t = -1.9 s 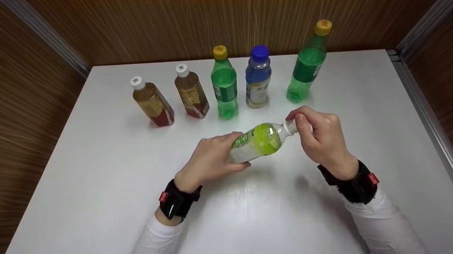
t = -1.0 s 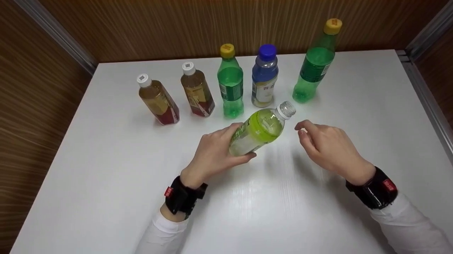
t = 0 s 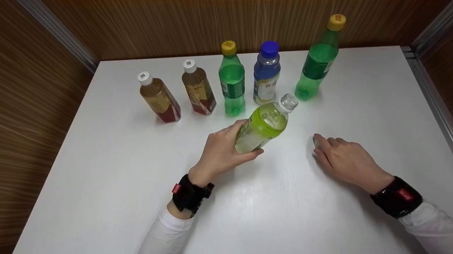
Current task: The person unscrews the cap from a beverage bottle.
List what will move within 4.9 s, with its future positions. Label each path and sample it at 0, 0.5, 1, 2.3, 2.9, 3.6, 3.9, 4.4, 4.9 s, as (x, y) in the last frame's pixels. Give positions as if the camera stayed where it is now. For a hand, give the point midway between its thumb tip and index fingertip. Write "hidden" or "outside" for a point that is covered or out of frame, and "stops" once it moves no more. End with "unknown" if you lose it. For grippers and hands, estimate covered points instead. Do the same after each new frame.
lime-green tea bottle: (262, 127) (262, 127) (261, 127) (261, 126) (264, 129) (265, 130) (266, 130) (295, 115) (348, 86)
right hand: (320, 143) (319, 143) (317, 143) (319, 131) (295, 123) (276, 124) (277, 122) (312, 103) (361, 75)

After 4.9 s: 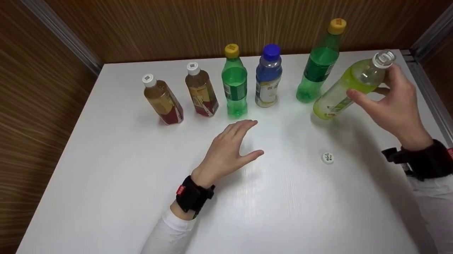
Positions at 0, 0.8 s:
lime-green tea bottle: (349, 88) (369, 75)
right hand: (361, 78) (382, 59)

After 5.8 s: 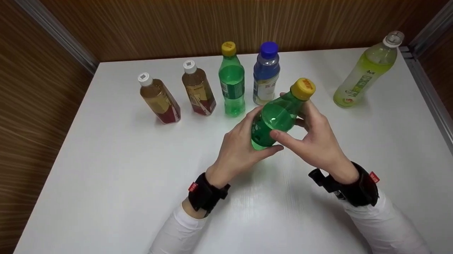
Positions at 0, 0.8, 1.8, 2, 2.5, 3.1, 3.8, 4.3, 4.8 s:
tall green soda bottle: hidden (271, 126) (273, 139) (273, 141) (271, 147) (270, 155) (270, 136) (272, 142) (271, 151)

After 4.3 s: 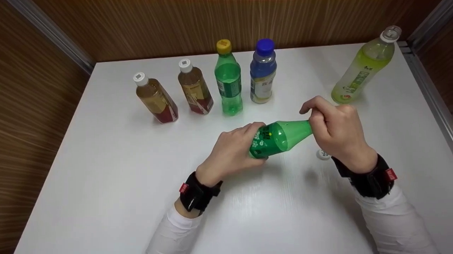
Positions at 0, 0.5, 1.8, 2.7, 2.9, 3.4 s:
tall green soda bottle: (269, 140) (269, 149) (268, 141) stops
left hand: (269, 141) (271, 153) (268, 142) (272, 146) (269, 141) (269, 142)
right hand: (315, 110) (314, 120) (316, 109) (320, 108) (321, 105) (317, 106)

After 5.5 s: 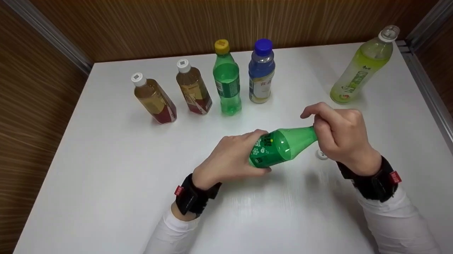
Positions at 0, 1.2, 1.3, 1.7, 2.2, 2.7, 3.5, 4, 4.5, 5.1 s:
tall green soda bottle: (270, 148) (270, 142) (268, 144) (270, 151) (268, 138) (270, 145) (268, 137) (270, 142) (270, 144) (267, 140)
left hand: (273, 152) (270, 144) (271, 146) (273, 154) (268, 140) (273, 148) (266, 138) (272, 146) (273, 148) (268, 142)
right hand: (318, 115) (317, 107) (317, 109) (316, 116) (317, 103) (316, 108) (315, 103) (313, 108) (318, 107) (310, 109)

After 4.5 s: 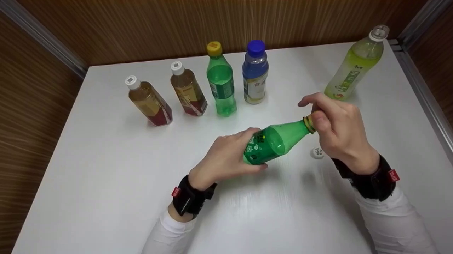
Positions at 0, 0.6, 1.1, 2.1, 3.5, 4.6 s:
tall green soda bottle: (265, 145) (262, 140) (263, 145) (262, 144) (262, 141) (258, 133)
left hand: (268, 149) (262, 142) (267, 150) (265, 147) (263, 144) (260, 138)
right hand: (309, 107) (303, 108) (304, 113) (304, 110) (303, 109) (321, 106)

